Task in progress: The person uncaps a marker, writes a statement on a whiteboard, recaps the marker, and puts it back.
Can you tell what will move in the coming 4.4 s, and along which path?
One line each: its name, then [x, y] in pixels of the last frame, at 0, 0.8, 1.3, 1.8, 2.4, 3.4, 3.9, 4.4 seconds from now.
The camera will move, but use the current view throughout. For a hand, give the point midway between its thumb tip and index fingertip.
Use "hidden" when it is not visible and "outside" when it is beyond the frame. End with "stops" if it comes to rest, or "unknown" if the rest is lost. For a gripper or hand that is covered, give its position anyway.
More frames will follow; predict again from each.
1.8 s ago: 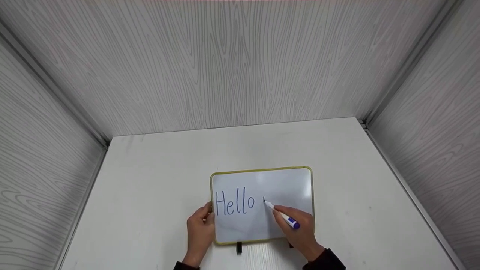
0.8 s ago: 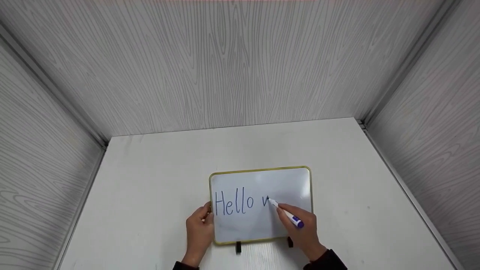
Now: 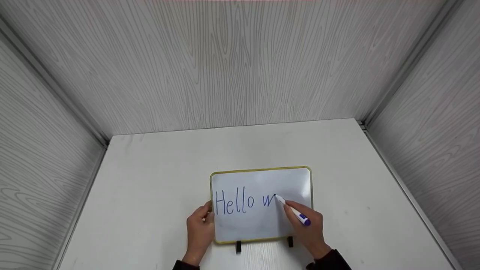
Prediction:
white marker with blue end: [293, 210] [293, 217] [298, 218] [298, 211] [300, 213] [305, 211] [312, 206] [313, 204]
right hand: [283, 203] [283, 209] [288, 210] [288, 204] [291, 204] [296, 203] [302, 197] [303, 197]

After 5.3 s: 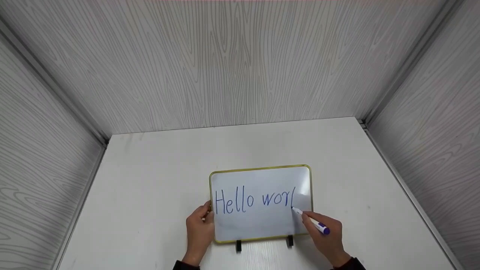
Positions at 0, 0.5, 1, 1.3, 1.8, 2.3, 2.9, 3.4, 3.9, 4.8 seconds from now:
white marker with blue end: [311, 221] [315, 220] [318, 213] [316, 214] [319, 213] [320, 205] [321, 215] [322, 216] [328, 208] [326, 210]
right hand: [301, 212] [305, 210] [308, 205] [305, 206] [308, 204] [309, 197] [310, 207] [310, 207] [317, 200] [316, 201]

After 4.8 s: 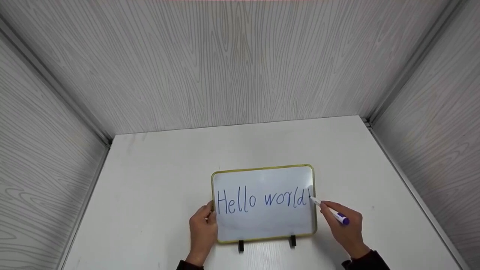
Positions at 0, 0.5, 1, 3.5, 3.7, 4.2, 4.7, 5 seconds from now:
white marker with blue end: [329, 210] [331, 218] [330, 218] [301, 247] [297, 251] [297, 255] stops
right hand: [319, 201] [320, 208] [320, 209] [297, 240] [293, 245] [291, 251] stops

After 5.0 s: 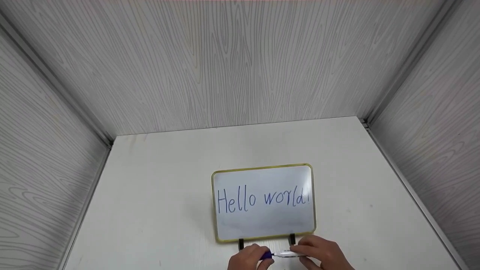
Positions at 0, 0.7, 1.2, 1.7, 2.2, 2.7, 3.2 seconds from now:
left hand: [269, 253] [272, 256] [274, 256] [274, 259] [274, 258] [265, 263] [263, 265]
right hand: [290, 249] [286, 252] [286, 254] [283, 254] [282, 253] [277, 266] outside

